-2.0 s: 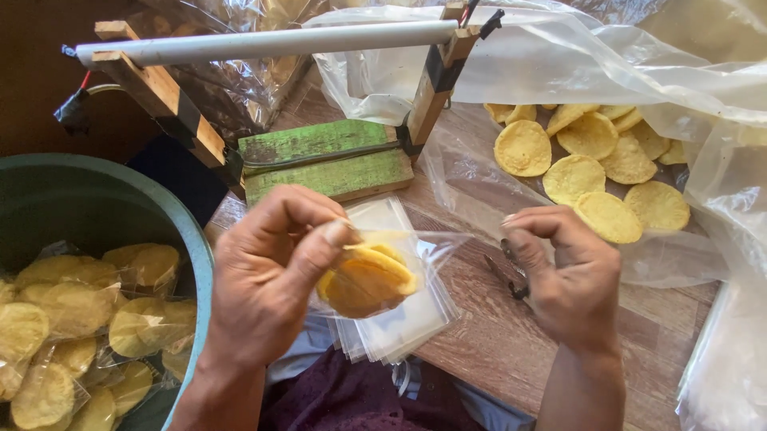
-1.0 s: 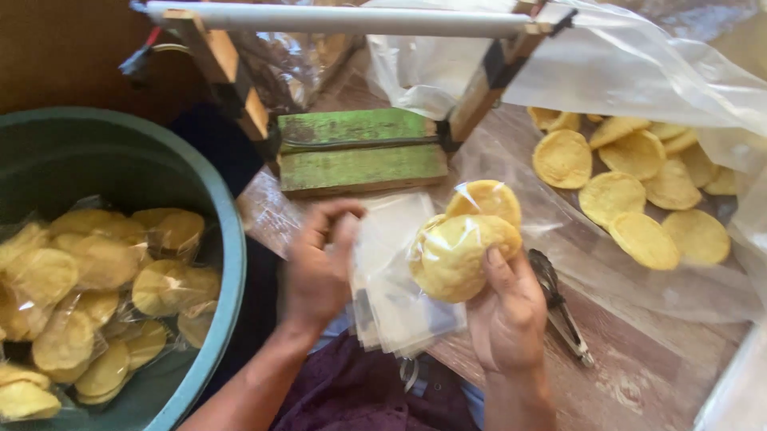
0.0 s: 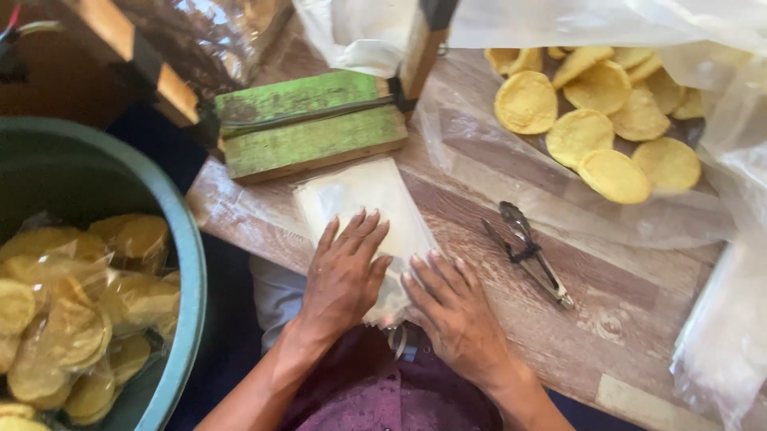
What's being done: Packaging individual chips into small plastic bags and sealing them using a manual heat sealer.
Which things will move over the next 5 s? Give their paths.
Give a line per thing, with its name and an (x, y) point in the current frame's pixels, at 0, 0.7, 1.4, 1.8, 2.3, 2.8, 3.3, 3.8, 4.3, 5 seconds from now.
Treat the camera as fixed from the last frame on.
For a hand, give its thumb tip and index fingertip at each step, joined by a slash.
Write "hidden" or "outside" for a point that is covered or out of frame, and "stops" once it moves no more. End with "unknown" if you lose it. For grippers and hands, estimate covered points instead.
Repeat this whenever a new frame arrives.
small clear plastic bag: (366, 233) (382, 253) (391, 253) (401, 257) (427, 261) (422, 251) (418, 252) (426, 247) (425, 251) (430, 247)
left hand: (387, 257)/(387, 224) (390, 266)/(393, 236) (384, 260)/(387, 228) (386, 256)/(387, 222) (456, 300)/(422, 228) (404, 260)/(414, 251) (402, 280)/(406, 271) (402, 283)/(412, 275) (402, 290)/(415, 282) (404, 301)/(419, 292)
right hand: (415, 307)/(404, 275) (411, 321)/(407, 308) (413, 312)/(420, 307) (452, 306)/(444, 295) (459, 265)/(475, 261) (416, 285)/(422, 258) (444, 287)/(431, 267) (426, 291)/(435, 268) (436, 291)/(434, 275) (439, 301)/(442, 284)

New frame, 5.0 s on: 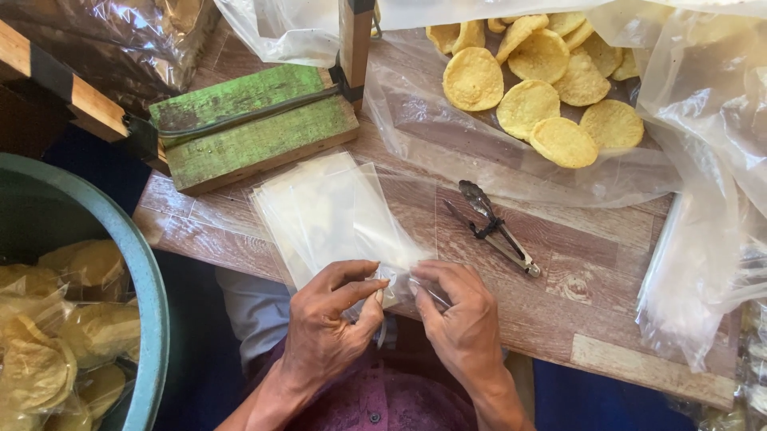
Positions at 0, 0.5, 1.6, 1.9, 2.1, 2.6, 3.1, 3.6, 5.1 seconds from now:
small metal tongs: (493, 226) (493, 226) (567, 226) (578, 219) (573, 214) (577, 230) (535, 321) (521, 327) (475, 325)
small clear plastic bag: (395, 237) (394, 229) (415, 230) (417, 227) (414, 225) (414, 223) (418, 214) (414, 219) (414, 231)
round yellow chip: (563, 141) (563, 141) (563, 141) (563, 141) (565, 143) (570, 158) (488, 254) (477, 261) (437, 267)
left hand: (374, 294)/(387, 283) (400, 285)/(401, 277) (421, 272)/(465, 223) (435, 276)/(449, 221) (434, 278)/(446, 223) (428, 272)/(440, 219) (439, 249)/(434, 201) (429, 241)/(431, 211) (441, 265)/(442, 264)
right hand: (410, 290)/(412, 272) (413, 271)/(410, 266) (568, 242)/(557, 242) (585, 219)/(565, 228) (579, 214)/(566, 220) (581, 243)/(572, 245) (546, 342)/(542, 319) (530, 346)/(526, 327) (486, 343)/(471, 331)

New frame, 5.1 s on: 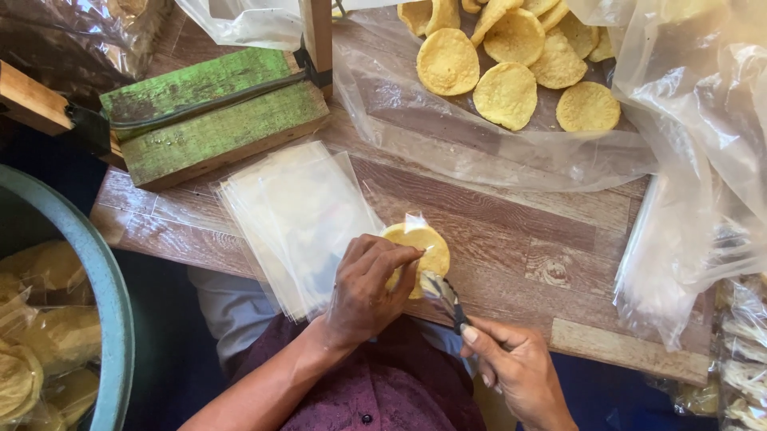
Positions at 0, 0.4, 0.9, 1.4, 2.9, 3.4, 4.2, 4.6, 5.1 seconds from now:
small metal tongs: (457, 314) (456, 315) (443, 309) (442, 295) (428, 298) (432, 300) (427, 295) (426, 297) (429, 278)
small clear plastic bag: (389, 221) (390, 221) (384, 219) (378, 209) (366, 187) (361, 180) (379, 199) (368, 191) (382, 209)
round yellow chip: (416, 257) (410, 259) (399, 251) (401, 241) (389, 237) (391, 239) (385, 240) (384, 242) (391, 224)
left hand: (418, 255)/(418, 254) (406, 258)/(405, 259) (399, 253)/(396, 253) (371, 249)/(380, 239) (339, 211)/(340, 193) (339, 206)/(343, 186) (381, 258)/(373, 234) (346, 214)/(354, 198) (395, 270)/(397, 260)
right hand: (467, 332)/(453, 319) (469, 325)/(457, 340) (456, 320)/(439, 314) (453, 313)/(445, 300) (441, 312)/(424, 310) (445, 311)/(429, 321) (440, 309)/(425, 299) (440, 310)/(425, 300) (440, 297)/(424, 289)

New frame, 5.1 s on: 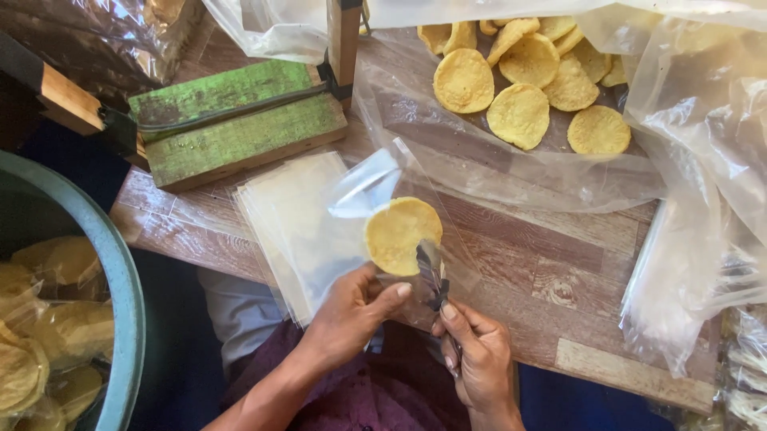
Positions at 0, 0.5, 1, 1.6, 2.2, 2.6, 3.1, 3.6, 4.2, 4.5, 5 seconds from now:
small metal tongs: (437, 291) (421, 296) (425, 303) (579, 119) (572, 91) (535, 125) (494, 119) (527, 103) (501, 278) (482, 301) (480, 306)
small clear plastic bag: (395, 221) (378, 234) (361, 236) (338, 230) (335, 231) (333, 231) (336, 233) (331, 233) (319, 203) (325, 205) (333, 202)
round yellow chip: (403, 236) (381, 243) (344, 217) (329, 221) (331, 225) (330, 225) (333, 227) (328, 227) (308, 190) stops
round yellow chip: (463, 81) (463, 81) (463, 81) (463, 81) (463, 81) (463, 81) (463, 81) (484, 66) (476, 229) (456, 250) (456, 254)
left hand: (407, 281)/(408, 271) (364, 229)/(370, 216) (340, 221)/(348, 213) (325, 224)/(336, 218) (326, 227)/(336, 216) (324, 228)/(332, 215) (326, 230)/(337, 221) (315, 226)/(329, 215) (263, 196)/(297, 178) (264, 200)/(303, 182) (340, 217)/(334, 197)
right hand: (448, 311)/(432, 302) (432, 311)/(416, 312) (435, 324)/(427, 304) (573, 133)/(592, 111) (569, 95)/(582, 91) (531, 141)/(552, 115) (504, 121)/(507, 103) (520, 109)/(537, 90) (510, 301)/(504, 275) (494, 320)/(486, 297) (489, 325)/(482, 305)

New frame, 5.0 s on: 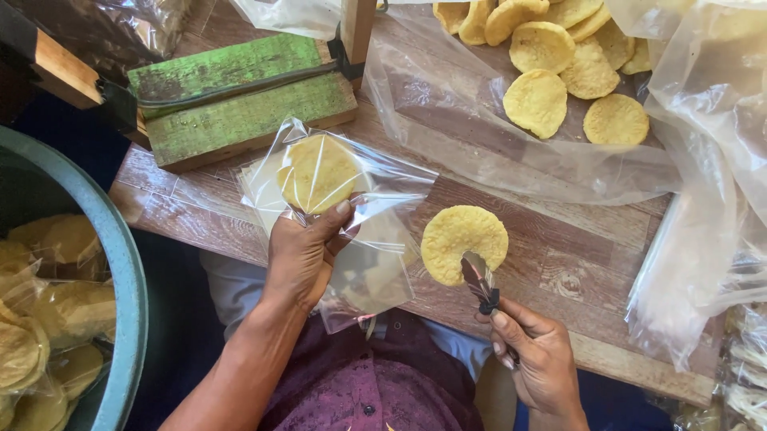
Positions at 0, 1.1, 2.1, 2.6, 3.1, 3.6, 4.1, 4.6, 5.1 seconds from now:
small metal tongs: (488, 299) (484, 296) (469, 302) (460, 305) (441, 303) (442, 296) (444, 290) (446, 280) (421, 280)
small clear plastic bag: (342, 189) (343, 192) (340, 189) (347, 199) (334, 192) (330, 190) (330, 204) (341, 219) (341, 213)
round yellow chip: (319, 174) (321, 175) (318, 172) (329, 175) (312, 163) (305, 164) (303, 183) (313, 199) (315, 192)
round yellow chip: (464, 244) (460, 240) (442, 250) (429, 256) (405, 260) (405, 254) (406, 248) (411, 237) (380, 242)
left hand: (349, 205)/(342, 184) (351, 210)/(343, 183) (352, 208)/(354, 192) (372, 222)/(364, 198) (380, 231)/(381, 210) (347, 219)/(386, 214) (368, 236)/(402, 244) (373, 253)/(408, 277) (279, 215)/(297, 220)
right hand: (496, 318)/(489, 297) (494, 316)/(486, 293) (479, 318)/(471, 298) (471, 321)/(461, 304) (453, 319)/(443, 304) (449, 312)/(443, 292) (452, 307)/(447, 287) (461, 293)/(447, 279) (432, 295)/(424, 281)

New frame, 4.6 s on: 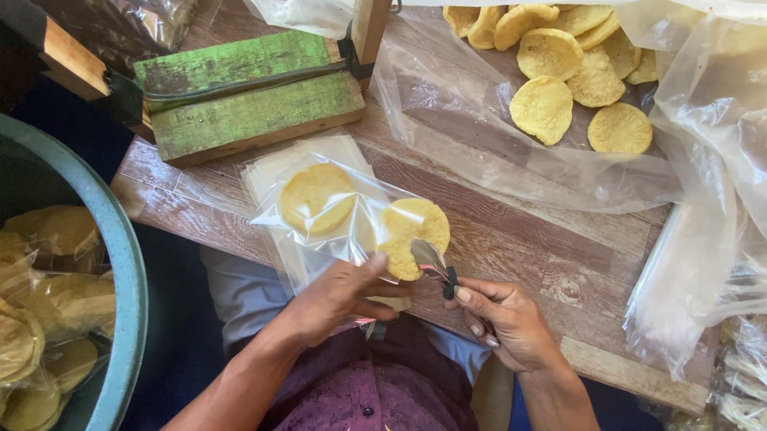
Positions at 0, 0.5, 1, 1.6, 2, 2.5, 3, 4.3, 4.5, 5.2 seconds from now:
small metal tongs: (447, 281) (422, 281) (427, 287) (416, 278) (406, 271) (554, 201) (563, 63) (600, 164) (574, 156) (544, 147)
small clear plastic bag: (345, 218) (344, 212) (352, 213) (368, 224) (367, 223) (314, 204) (337, 224) (339, 242) (342, 241) (339, 220)
round yellow chip: (318, 198) (319, 191) (330, 187) (349, 198) (343, 197) (278, 179) (309, 200) (318, 218) (320, 218) (319, 193)
round yellow chip: (412, 238) (382, 242) (387, 247) (379, 235) (367, 228) (305, 198) (328, 224) (332, 240) (334, 241) (332, 213)
curled yellow chip: (523, 23) (523, 23) (523, 23) (523, 23) (523, 23) (523, 23) (523, 23) (491, 93) (486, 97) (494, 90)
cupped yellow chip: (550, 55) (550, 55) (550, 55) (550, 55) (550, 55) (550, 55) (542, 48) (537, 68) stops
left hand: (377, 253)/(410, 278) (282, 212)/(299, 218) (303, 203)/(303, 194) (326, 208)/(322, 197) (366, 227)/(347, 192) (300, 190)/(290, 173) (321, 215)/(315, 190) (328, 231)/(325, 207) (329, 231)/(326, 206) (285, 193)/(314, 178)
right hand: (462, 296)/(448, 281) (433, 297)/(425, 283) (440, 304)/(432, 286) (425, 294)/(419, 275) (413, 287)/(406, 270) (547, 221)/(562, 191) (544, 79)/(576, 63) (589, 181)/(611, 152) (567, 177)/(588, 147) (551, 167)/(558, 143)

